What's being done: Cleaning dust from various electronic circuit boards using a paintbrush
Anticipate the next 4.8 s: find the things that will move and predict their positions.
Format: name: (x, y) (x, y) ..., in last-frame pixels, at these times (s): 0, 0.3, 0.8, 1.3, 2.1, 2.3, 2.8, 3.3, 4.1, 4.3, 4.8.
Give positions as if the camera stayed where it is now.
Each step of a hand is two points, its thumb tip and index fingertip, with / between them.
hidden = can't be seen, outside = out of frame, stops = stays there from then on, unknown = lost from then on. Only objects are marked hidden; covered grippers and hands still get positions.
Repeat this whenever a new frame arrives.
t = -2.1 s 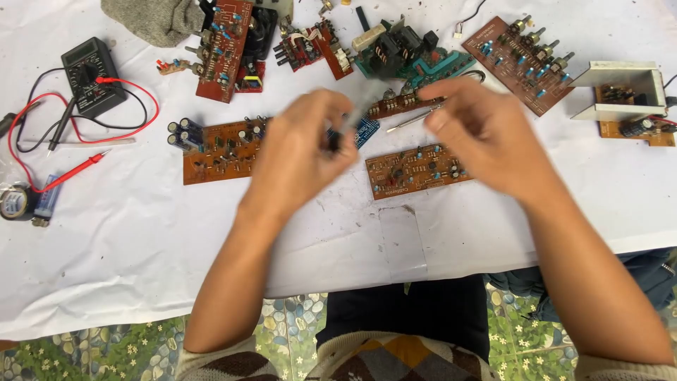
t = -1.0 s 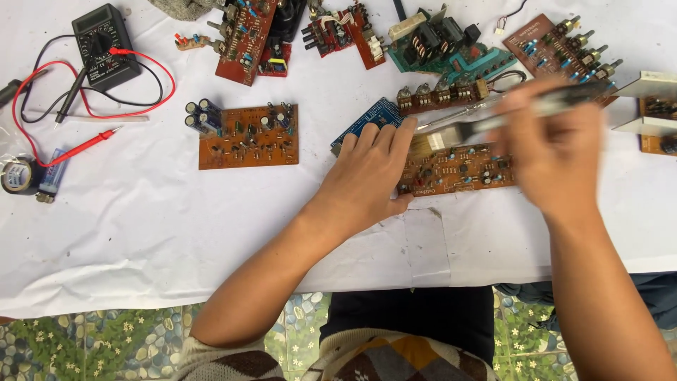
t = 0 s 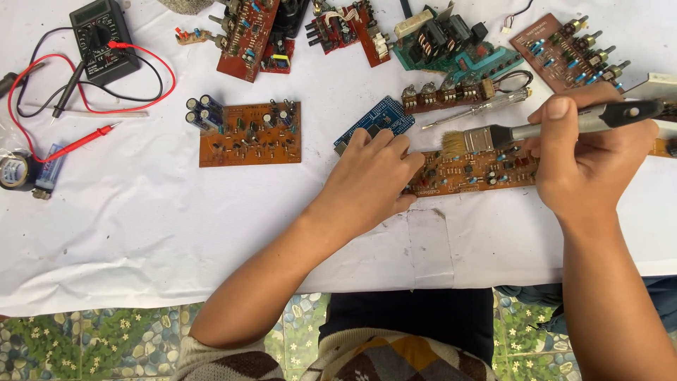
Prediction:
paintbrush with grey and black handle: (550, 127) (543, 134) (544, 134) (544, 134) (487, 121) (479, 125) (508, 126) (561, 130) (520, 145) (520, 142) (524, 151)
left hand: (410, 195)/(409, 162) (410, 196)/(405, 167) (409, 195)/(408, 164) (410, 195)/(408, 166) (409, 197)/(410, 133) (409, 197)/(407, 119) (408, 193)/(412, 121) stops
right hand: (558, 96)/(546, 112) (545, 106)/(536, 123) (547, 103)/(537, 121) (547, 104)/(540, 117) (483, 96)/(478, 111) (470, 99)/(468, 112) (513, 97)/(512, 111) (579, 101)/(559, 117) (514, 130)/(510, 138) (513, 132)/(512, 153) (521, 128)/(520, 142)

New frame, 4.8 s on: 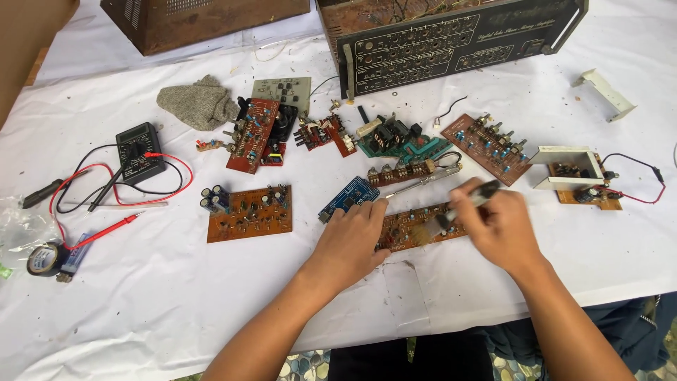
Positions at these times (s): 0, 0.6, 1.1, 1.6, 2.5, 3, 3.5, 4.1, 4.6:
paintbrush with grey and black handle: (458, 212) (483, 203) (476, 199) (467, 207) (482, 198) (463, 204) (466, 198) (465, 200) (494, 193)
right hand: (451, 196)/(454, 206) (484, 184)/(474, 200) (481, 187)/(472, 190) (476, 186)/(469, 193) (495, 183)/(486, 184) (467, 169)/(473, 191) (477, 166)/(470, 188) (450, 178)/(464, 189) (495, 169)/(491, 175)

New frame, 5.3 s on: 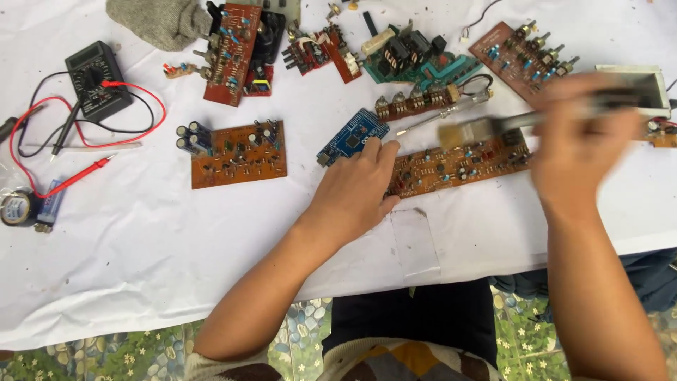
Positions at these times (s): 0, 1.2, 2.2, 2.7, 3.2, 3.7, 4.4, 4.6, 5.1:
paintbrush with grey and black handle: (536, 117) (576, 113) (581, 103) (502, 126) (482, 131) (487, 128) (495, 121) (533, 110) (528, 110)
right hand: (566, 92)/(555, 89) (649, 74)/(619, 91) (620, 64)/(620, 64) (492, 114)/(487, 112) (458, 131)/(474, 129) (477, 111)/(481, 112) (482, 109)/(489, 104) (540, 89)/(539, 84) (527, 88)/(533, 82)

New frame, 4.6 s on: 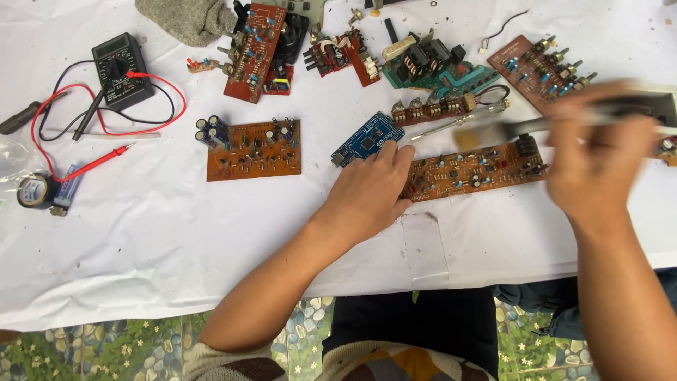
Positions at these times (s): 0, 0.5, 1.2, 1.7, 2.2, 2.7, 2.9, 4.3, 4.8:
paintbrush with grey and black handle: (556, 121) (551, 121) (546, 119) (522, 119) (511, 131) (512, 130) (512, 129) (533, 127) (505, 111)
right hand: (566, 100)/(564, 95) (551, 99)/(558, 93) (542, 100)/(552, 101) (516, 101)/(522, 104) (498, 113)/(508, 117) (519, 102)/(523, 110) (502, 107)/(508, 114) (535, 103)/(533, 109) (505, 80)/(508, 93)

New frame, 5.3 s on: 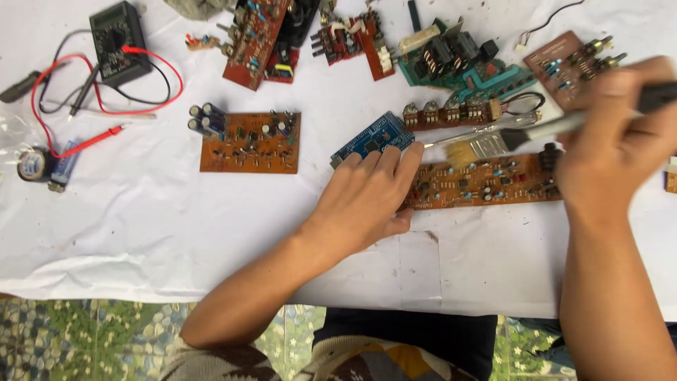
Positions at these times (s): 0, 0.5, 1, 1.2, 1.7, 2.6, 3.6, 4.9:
paintbrush with grey and black handle: (563, 124) (542, 146) (548, 136) (568, 138) (573, 136) (571, 145) (606, 139) (598, 119)
right hand: (621, 75)/(611, 85) (579, 96)/(583, 106) (583, 97)/(593, 100) (624, 93)/(608, 105) (634, 95)/(613, 105) (592, 99)/(601, 109) (620, 86)/(613, 101) (561, 86)/(576, 113)

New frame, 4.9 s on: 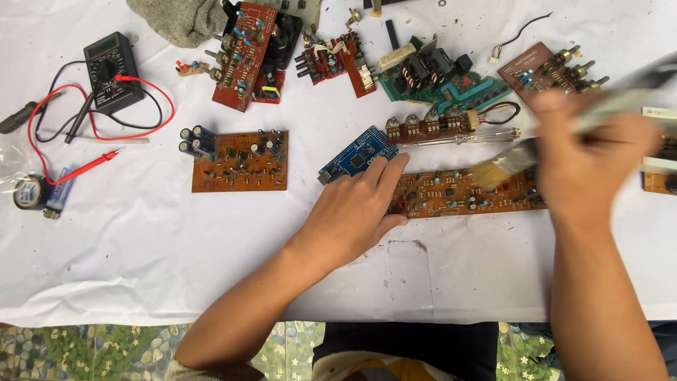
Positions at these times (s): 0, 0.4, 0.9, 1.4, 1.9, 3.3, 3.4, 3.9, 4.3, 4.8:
paintbrush with grey and black handle: (577, 125) (578, 131) (591, 120) (561, 113) (513, 123) (574, 104) (580, 123) (584, 89) (580, 85) (569, 84)
left hand: (398, 215)/(397, 151) (398, 216)/(396, 152) (399, 216)/(397, 155) (398, 216)/(397, 155) (398, 217)/(397, 157) (399, 216)/(395, 161) stops
right hand: (540, 95)/(556, 120) (577, 94)/(593, 89) (623, 89)/(611, 110) (516, 113)/(540, 103) (482, 127)/(498, 111) (570, 112)/(561, 107) (600, 122)/(586, 114) (597, 102)/(587, 78) (592, 93)/(584, 75) (571, 96)/(580, 77)

